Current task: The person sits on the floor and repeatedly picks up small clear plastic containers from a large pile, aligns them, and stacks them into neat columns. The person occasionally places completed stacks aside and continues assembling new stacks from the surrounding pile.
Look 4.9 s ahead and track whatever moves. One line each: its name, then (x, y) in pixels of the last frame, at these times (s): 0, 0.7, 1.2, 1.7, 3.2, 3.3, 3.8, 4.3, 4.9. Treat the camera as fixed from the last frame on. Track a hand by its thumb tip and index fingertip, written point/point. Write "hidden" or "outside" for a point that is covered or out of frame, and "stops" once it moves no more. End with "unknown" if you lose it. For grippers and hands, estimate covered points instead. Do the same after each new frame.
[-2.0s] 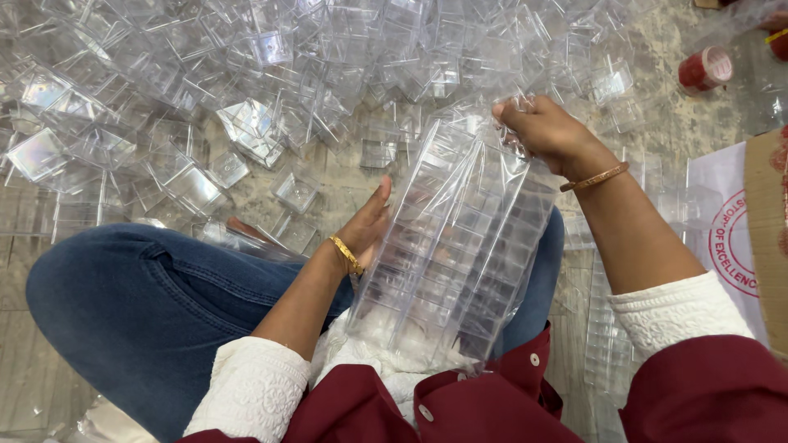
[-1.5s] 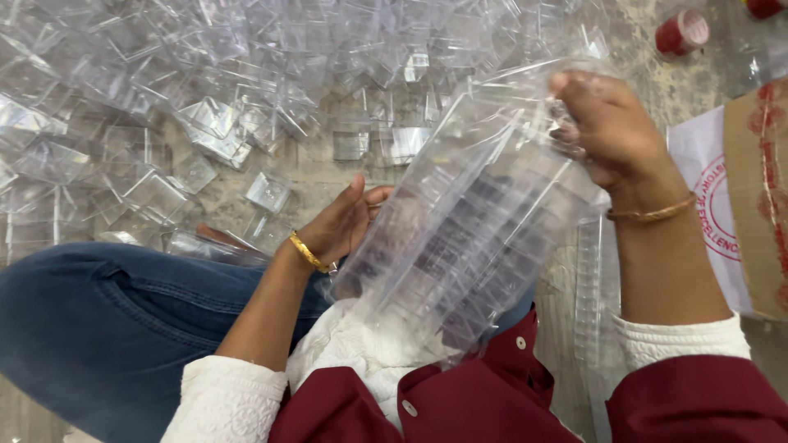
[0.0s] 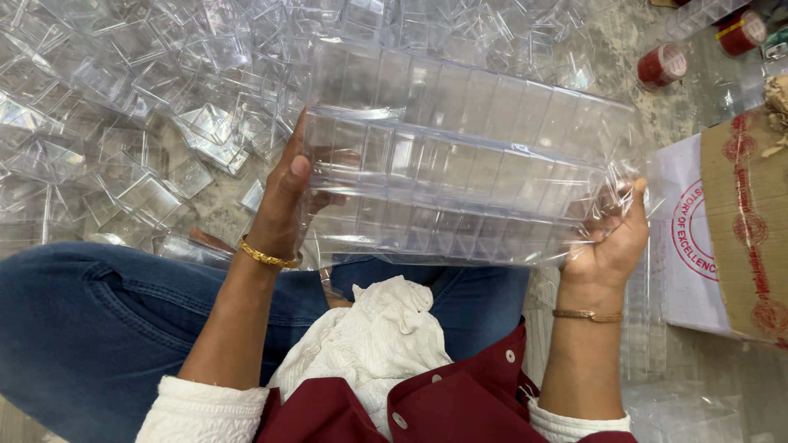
clear bag of stacked containers: (468, 160) (598, 366) outside (619, 437) (619, 437) (619, 437) hidden hidden hidden
empty clear plastic bag: (197, 250) hidden hidden hidden (317, 234) (302, 227) (259, 201) (262, 207) (251, 271)
left hand: (299, 163)/(314, 111) (328, 270)/(324, 264) unknown

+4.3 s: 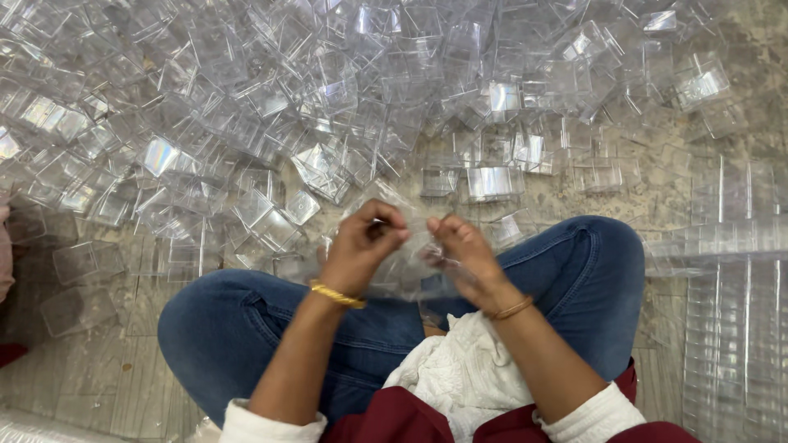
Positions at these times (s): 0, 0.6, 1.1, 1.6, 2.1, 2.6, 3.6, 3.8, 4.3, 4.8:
empty clear plastic bag: (400, 252) (400, 314) (408, 288) stops
column of clear plastic containers: hidden hidden hidden hidden (507, 219) (415, 225) (429, 241) (447, 243) (429, 239) (442, 245)
small clear plastic container: hidden hidden hidden hidden hidden hidden (492, 221) (463, 243) hidden hidden
small clear plastic container: hidden hidden hidden hidden hidden hidden hidden hidden (488, 242) (475, 227)
left hand: (407, 235)/(399, 226) (399, 398)/(426, 389) (298, 217)/(251, 181) (349, 223)/(316, 168) (452, 303)/(460, 245) (404, 227)/(393, 202) (422, 226)/(428, 214) (432, 232)/(435, 217) (415, 217)/(419, 205) (421, 225)/(429, 211)
right hand: (441, 223)/(438, 231) (428, 288)/(416, 277) (390, 258)/(365, 241) (432, 248)/(439, 206) (495, 249)/(514, 208) (460, 268)/(462, 235) (492, 224)/(503, 196) (474, 239)/(479, 212) (485, 264)/(495, 218) (470, 241)/(485, 198)

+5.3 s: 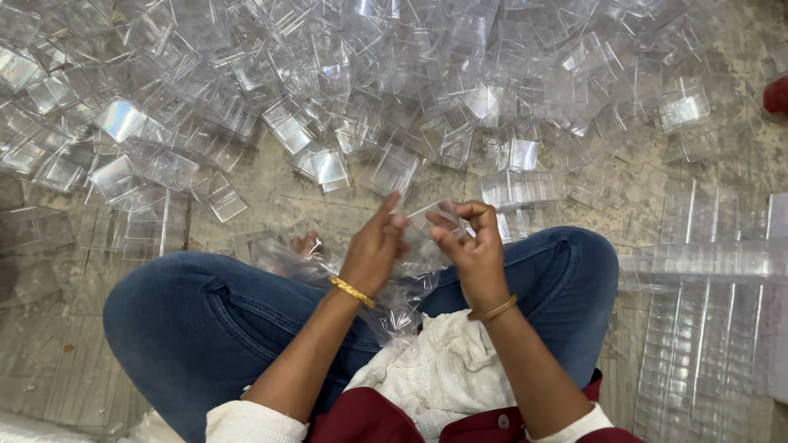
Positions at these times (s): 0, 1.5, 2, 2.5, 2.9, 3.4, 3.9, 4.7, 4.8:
column of clear plastic containers: (425, 234) (407, 219) (387, 213) (424, 216) (414, 221) (409, 231) (408, 220) (401, 239) (409, 238)
small clear plastic container: hidden hidden hidden hidden hidden (481, 172) (422, 195) hidden hidden
left hand: (400, 219)/(395, 194) (409, 220)/(383, 188) (354, 191)/(391, 184) (408, 219)/(406, 190) (394, 210)/(394, 183) (404, 214)/(407, 207) (406, 227)/(381, 184) (403, 215)/(389, 193) (405, 217)/(385, 190)
right hand: (436, 234)/(455, 213) (441, 207)/(431, 191) (378, 246)/(376, 229) (459, 189)/(463, 164) (451, 217)/(445, 190) (481, 186)/(504, 165) (434, 214)/(438, 187) (449, 227)/(432, 183) (449, 225)/(422, 181)

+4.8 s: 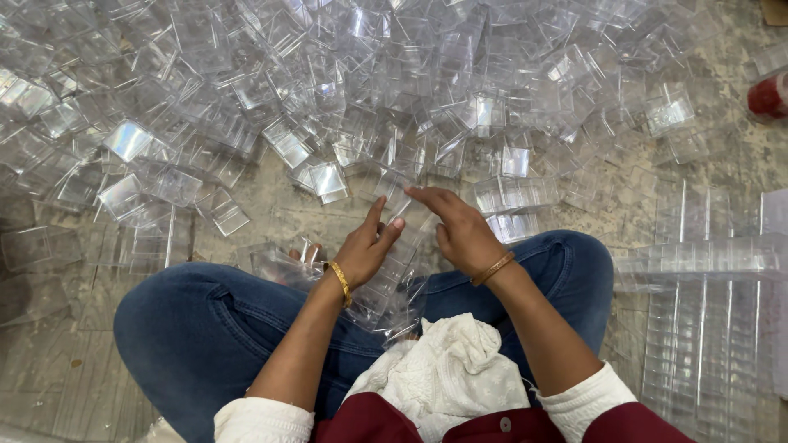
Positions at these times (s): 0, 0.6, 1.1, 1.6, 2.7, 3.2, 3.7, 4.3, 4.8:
column of clear plastic containers: (404, 244) (404, 246) (403, 248) (410, 245) (395, 264) (398, 247) (404, 248) stops
small clear plastic container: hidden hidden hidden hidden (477, 207) (433, 200) (434, 206) (428, 206) (433, 210)
left hand: (400, 223)/(381, 198) (413, 235)/(395, 204) (415, 242)/(398, 199) (422, 257)/(405, 198) (412, 237)/(405, 200) (404, 221)/(391, 187) (417, 235)/(404, 194) (416, 233)/(406, 191) (415, 237)/(410, 194)
right hand: (442, 229)/(414, 186) (442, 227)/(423, 190) (447, 228)/(425, 193) (434, 243)/(436, 202) (462, 209)/(472, 188) (441, 211)/(456, 182) (442, 209)/(448, 188) (439, 219)/(441, 190) (441, 230)/(447, 196)

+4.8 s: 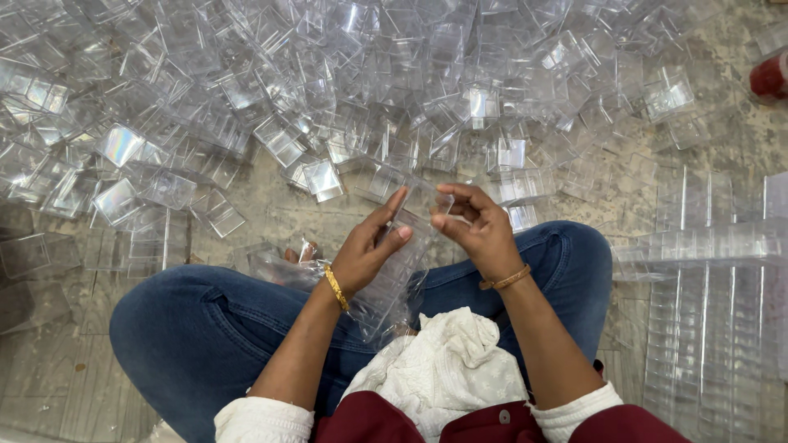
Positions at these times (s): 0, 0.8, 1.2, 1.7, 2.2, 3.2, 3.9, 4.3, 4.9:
column of clear plastic containers: (400, 249) (390, 253) (390, 256) (412, 236) (408, 243) (415, 255) (380, 246) (380, 248) (408, 246)
small clear plastic container: hidden (487, 198) (480, 204) (445, 165) (437, 190) hidden hidden hidden hidden
small clear plastic container: hidden hidden hidden hidden hidden hidden (463, 204) (472, 190) (457, 158)
left hand: (408, 231)/(403, 188) (402, 214)/(392, 173) (404, 216)/(397, 182) (412, 223)/(405, 185) (413, 224)/(399, 189) (435, 228)/(409, 174) (354, 179)/(374, 159) (378, 185)/(384, 172) (412, 212)/(417, 187)
right hand: (435, 224)/(441, 189) (467, 214)/(490, 183) (482, 206)/(504, 181) (444, 194)/(463, 161) (434, 222)/(432, 191) (457, 216)/(457, 173) (441, 212)/(460, 205) (467, 180)/(479, 159) (461, 169)/(459, 145)

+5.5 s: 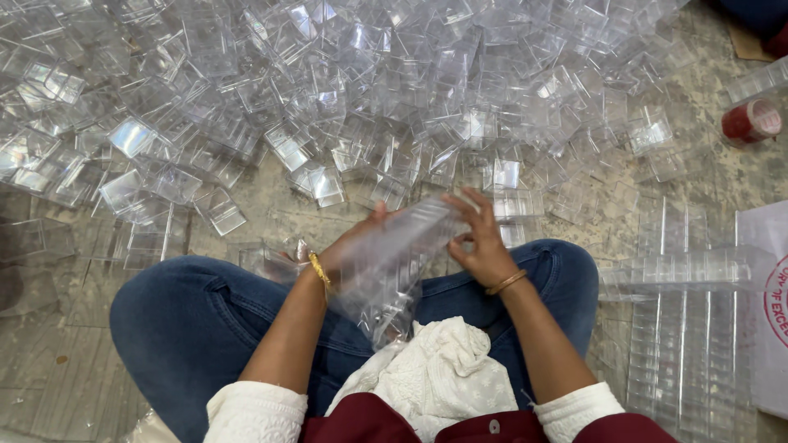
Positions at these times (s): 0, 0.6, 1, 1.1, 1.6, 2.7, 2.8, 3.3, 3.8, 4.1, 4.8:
column of clear plastic containers: (394, 244) (430, 144) (421, 152) (421, 152) (440, 183) (443, 245) (443, 246) (444, 254) (283, 155) (371, 225) (436, 247)
left hand: (384, 212)/(411, 213) (412, 236)/(390, 186) (410, 233)/(382, 191) (411, 236)/(382, 192) (415, 250)/(393, 199) (432, 274)/(431, 218) (433, 273)/(431, 222) (431, 277)/(425, 237) (293, 167)/(269, 144) (366, 186)/(341, 154) (449, 241)/(430, 181)
right hand: (450, 244)/(451, 199) (419, 241)/(416, 219) (411, 259)/(416, 212) (413, 259)/(415, 214) (426, 256)/(426, 235) (462, 234)/(467, 223) (465, 231)/(467, 227) (484, 218)/(485, 222) (421, 290)/(430, 243) (403, 301)/(407, 260) (448, 196)/(466, 135)

